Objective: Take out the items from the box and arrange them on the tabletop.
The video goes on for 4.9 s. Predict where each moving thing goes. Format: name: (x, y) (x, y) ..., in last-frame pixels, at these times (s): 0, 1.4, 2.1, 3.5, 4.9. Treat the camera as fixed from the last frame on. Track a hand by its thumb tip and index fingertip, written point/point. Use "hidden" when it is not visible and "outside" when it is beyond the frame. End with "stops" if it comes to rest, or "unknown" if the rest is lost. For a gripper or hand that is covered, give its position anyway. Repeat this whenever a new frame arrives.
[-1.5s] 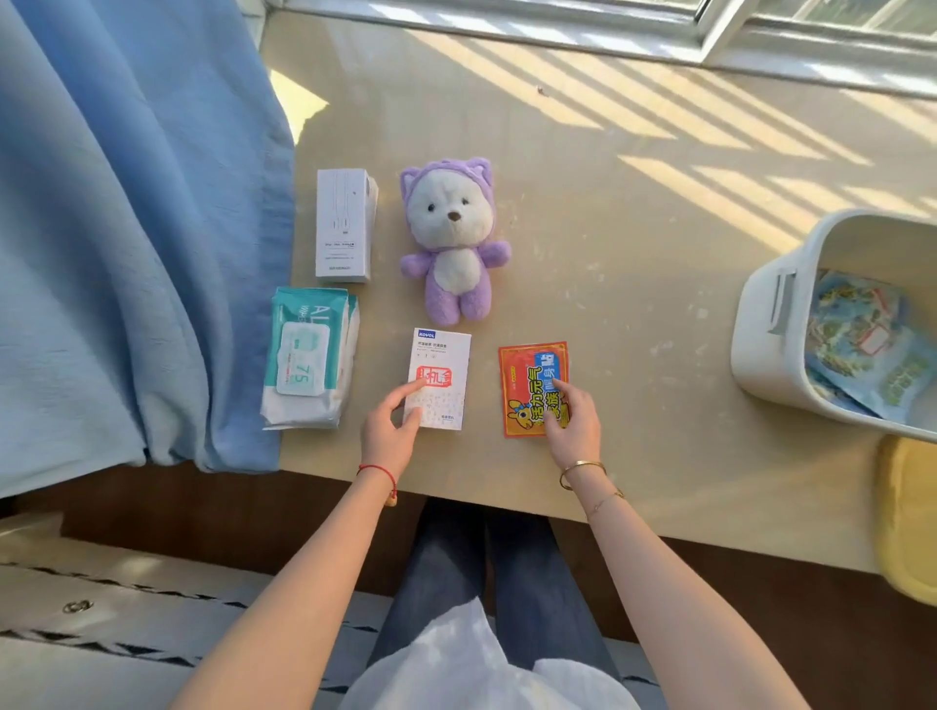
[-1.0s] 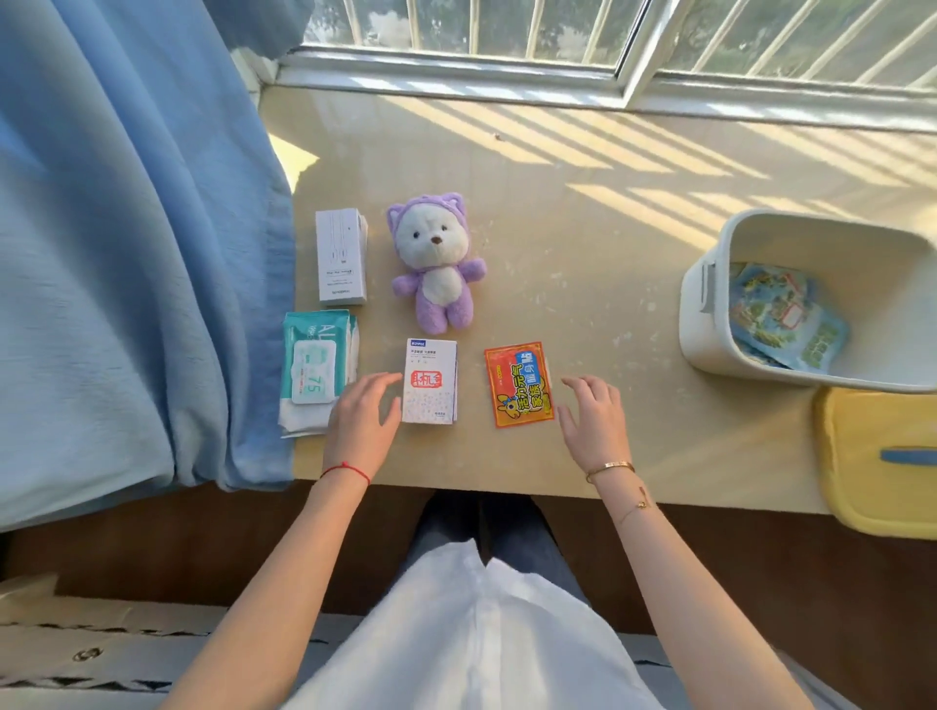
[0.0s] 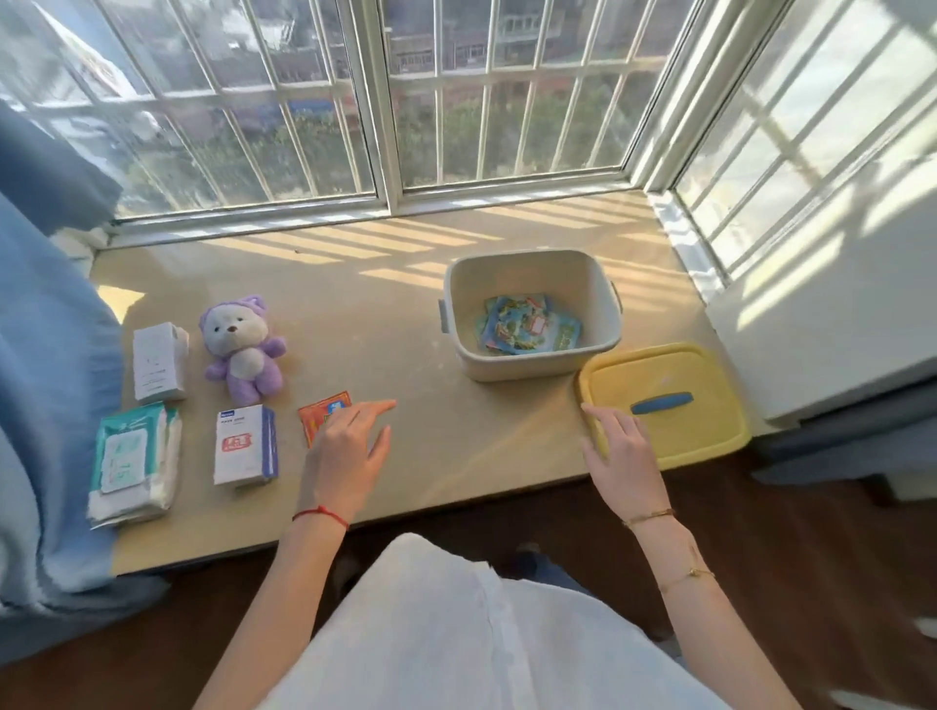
blue illustrated brochure: (537, 326) (529, 330) (562, 287) (601, 277) (380, 330)
heat patch packet, white printed back: hidden hidden (529, 306) (528, 317) (294, 394)
left hand: (383, 434)/(392, 407) (486, 311)/(486, 297) (501, 315)/(502, 305) (506, 334)/(509, 317) (259, 420)/(259, 374)
right hand: (585, 442)/(586, 409) (546, 321)/(540, 312) (588, 286)/(566, 275) (624, 286)/(612, 264) (407, 331)/(387, 308)

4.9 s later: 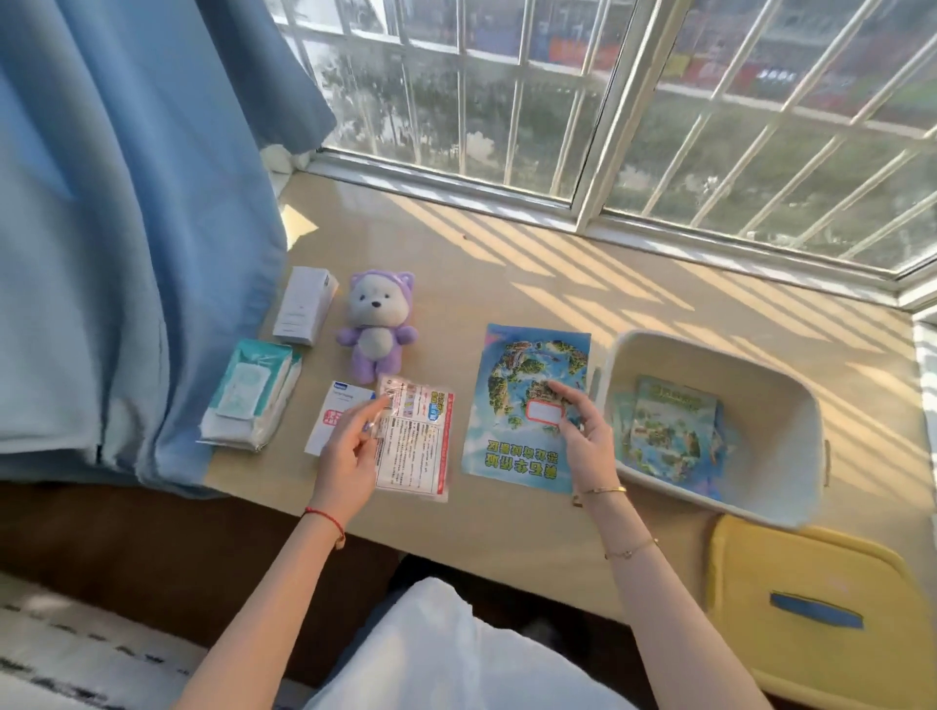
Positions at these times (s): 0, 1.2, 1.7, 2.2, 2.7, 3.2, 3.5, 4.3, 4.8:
blue illustrated brochure: (529, 405) (471, 347) (481, 349) stops
blue illustrated brochure: (672, 432) (672, 432) (672, 432) (672, 432) (672, 432) (672, 432) (674, 436) (649, 417) (668, 415)
heat patch packet, white printed back: hidden hidden hidden hidden hidden hidden hidden (721, 433) (805, 425)
left hand: (368, 446)/(387, 400) (402, 442)/(409, 409) (393, 426)/(400, 406) (474, 454)/(486, 428) (664, 445)/(671, 422) (655, 430)/(654, 411) (650, 437)/(651, 423) (632, 415)/(645, 391) (646, 414)/(667, 384)
right hand: (558, 419)/(548, 387) (496, 364)/(490, 340) (526, 448)/(532, 420) (690, 538)/(703, 509) (806, 490)/(803, 464) (737, 441)/(728, 427) (726, 444)/(715, 433) (736, 450)/(709, 433) (784, 452)/(787, 416)

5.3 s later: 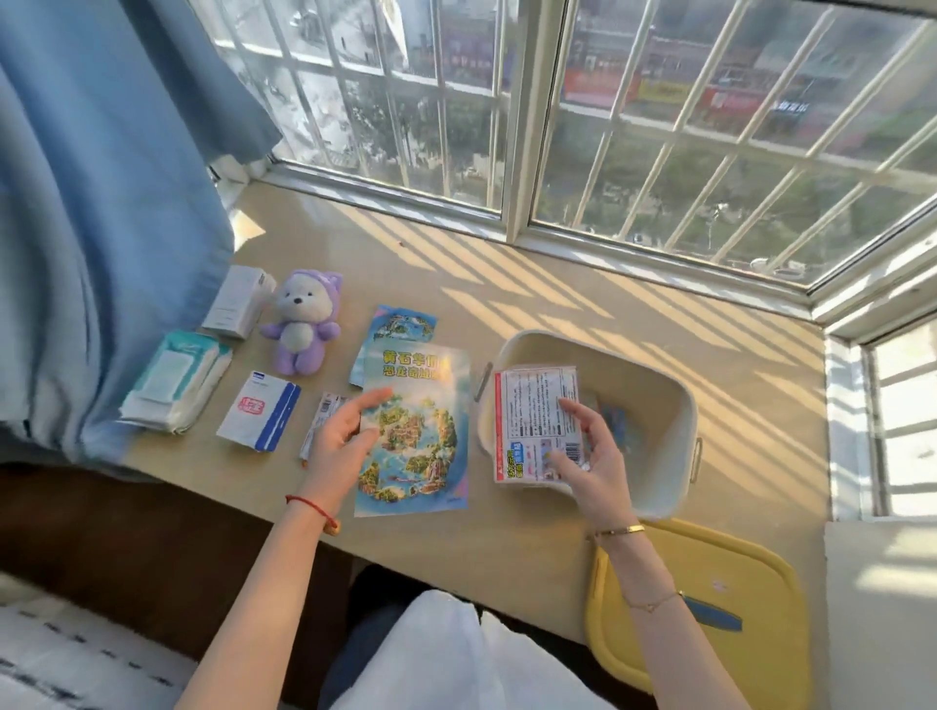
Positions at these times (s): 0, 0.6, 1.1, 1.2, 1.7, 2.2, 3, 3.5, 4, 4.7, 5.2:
blue illustrated brochure: (414, 429) (300, 358) (380, 356) stops
heat patch packet, white printed back: (537, 425) (381, 384) (406, 375) (408, 378) (352, 405) (334, 432) stops
blue illustrated brochure: (569, 430) (569, 430) (569, 430) (569, 430) (569, 430) (569, 430) (569, 430) (569, 430) (568, 440) (547, 416) (529, 410)
left hand: (374, 435)/(390, 393) (265, 360)/(283, 329) (357, 349)/(373, 331) (357, 349)/(374, 331) (288, 355)/(301, 338) (227, 405)/(240, 388) (293, 421)/(310, 397) (498, 431)/(511, 405) (542, 428)/(542, 406) (523, 418)/(543, 390) (502, 413)/(516, 389)
right hand: (551, 453)/(561, 405) (374, 409)/(391, 369) (402, 394)/(419, 361) (403, 398)/(420, 366) (349, 422)/(360, 390) (335, 447)/(345, 421) (473, 500)/(488, 467) (645, 476)/(648, 448) (623, 434)/(620, 414) (606, 437)/(605, 417) (596, 446)/(597, 417)

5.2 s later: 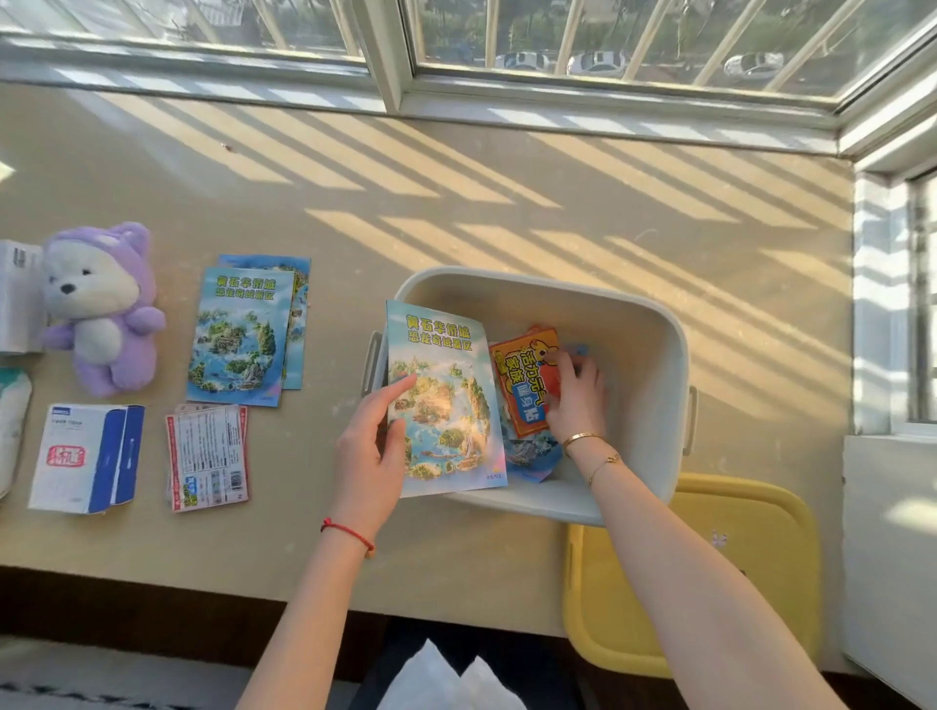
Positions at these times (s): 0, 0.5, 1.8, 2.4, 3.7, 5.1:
blue illustrated brochure: (444, 400) (430, 410) outside (223, 318) (244, 323) (244, 323)
orange heat patch packet: (527, 381) (557, 396) (125, 478) (268, 401) (201, 457) (201, 457)
left hand: (400, 421)/(414, 380) (374, 435)/(386, 386) outside (160, 327)/(168, 290) outside (461, 418)/(477, 385)
right hand: (555, 401)/(553, 359) (575, 407)/(559, 368) (126, 501)/(119, 443) (263, 415)/(265, 369) (174, 497)/(180, 454) (651, 477)/(658, 429)

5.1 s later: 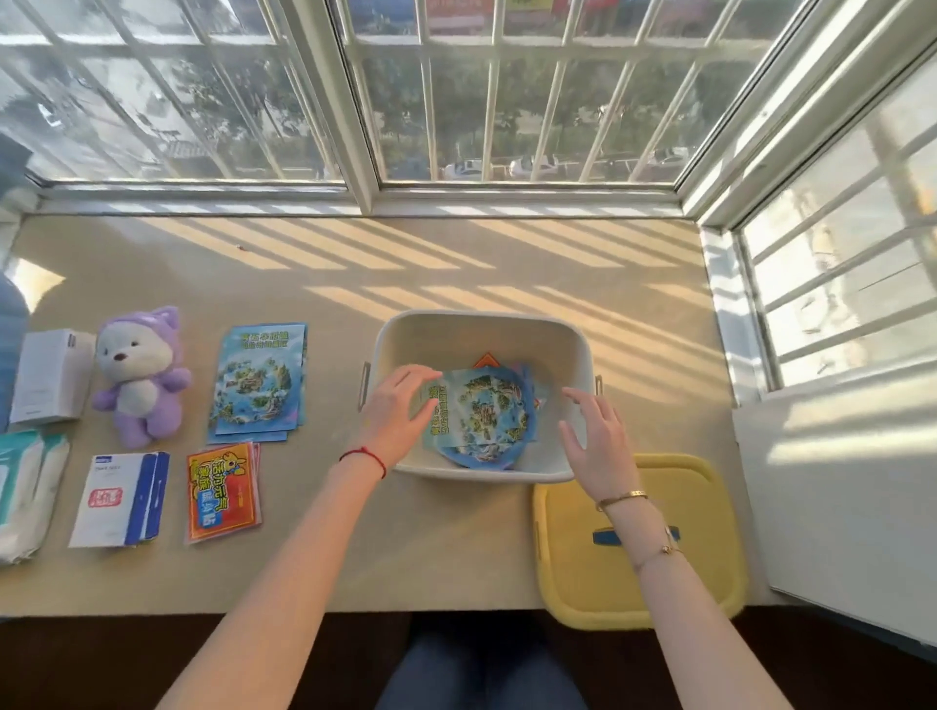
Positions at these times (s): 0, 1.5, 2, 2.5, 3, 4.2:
blue illustrated brochure: (480, 416) (429, 378) (422, 383) (380, 417) (225, 480) (244, 375)
orange heat patch packet: (488, 362) (490, 396) (506, 396) (496, 418) (369, 438) (263, 421)
left hand: (430, 401)/(439, 377) (396, 383)/(417, 361) (389, 398)/(404, 369) (337, 447)/(345, 407) (177, 515)/(175, 469) (204, 391)/(216, 368)
right hand: (564, 424)/(565, 392) (498, 408)/(509, 378) (517, 405)/(506, 379) (502, 434)/(505, 387) (377, 457)/(366, 406) (262, 433)/(267, 397)

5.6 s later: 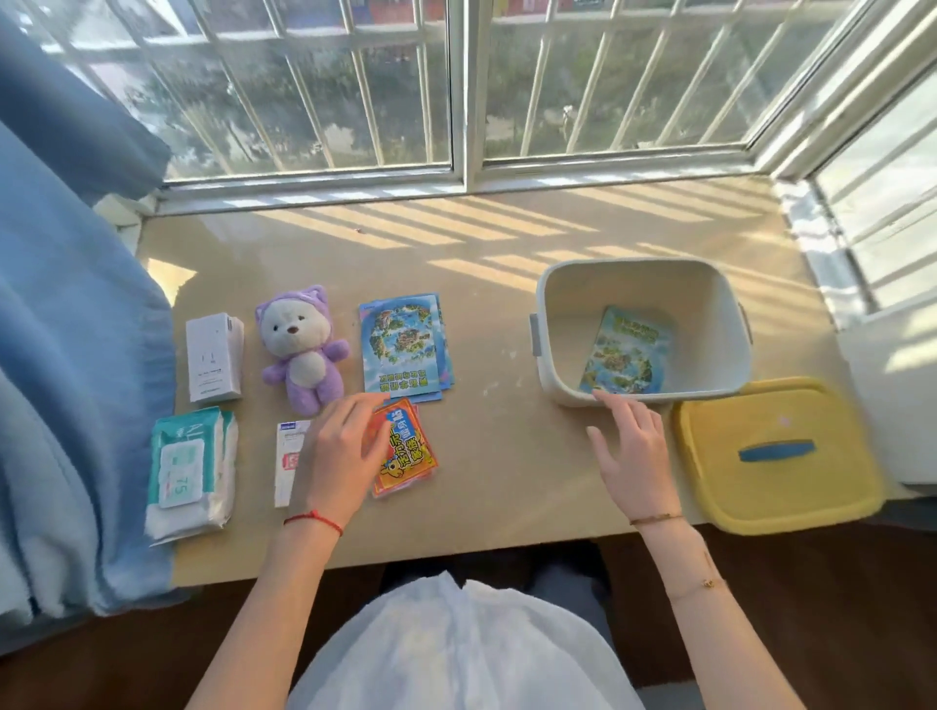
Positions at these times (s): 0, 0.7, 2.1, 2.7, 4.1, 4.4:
blue illustrated brochure: (627, 356) (627, 356) (636, 353) (652, 313) (508, 378) (391, 320)
left hand: (383, 426)/(384, 400) (621, 344)/(620, 325) (599, 364)/(611, 344) (621, 331)/(631, 300) (463, 410)/(451, 354) (361, 350)/(360, 294)
right hand: (593, 433)/(598, 394) (760, 349)/(755, 318) (735, 313)/(734, 292) (749, 323)/(744, 300) (615, 331)/(603, 297) (541, 318)/(536, 286)

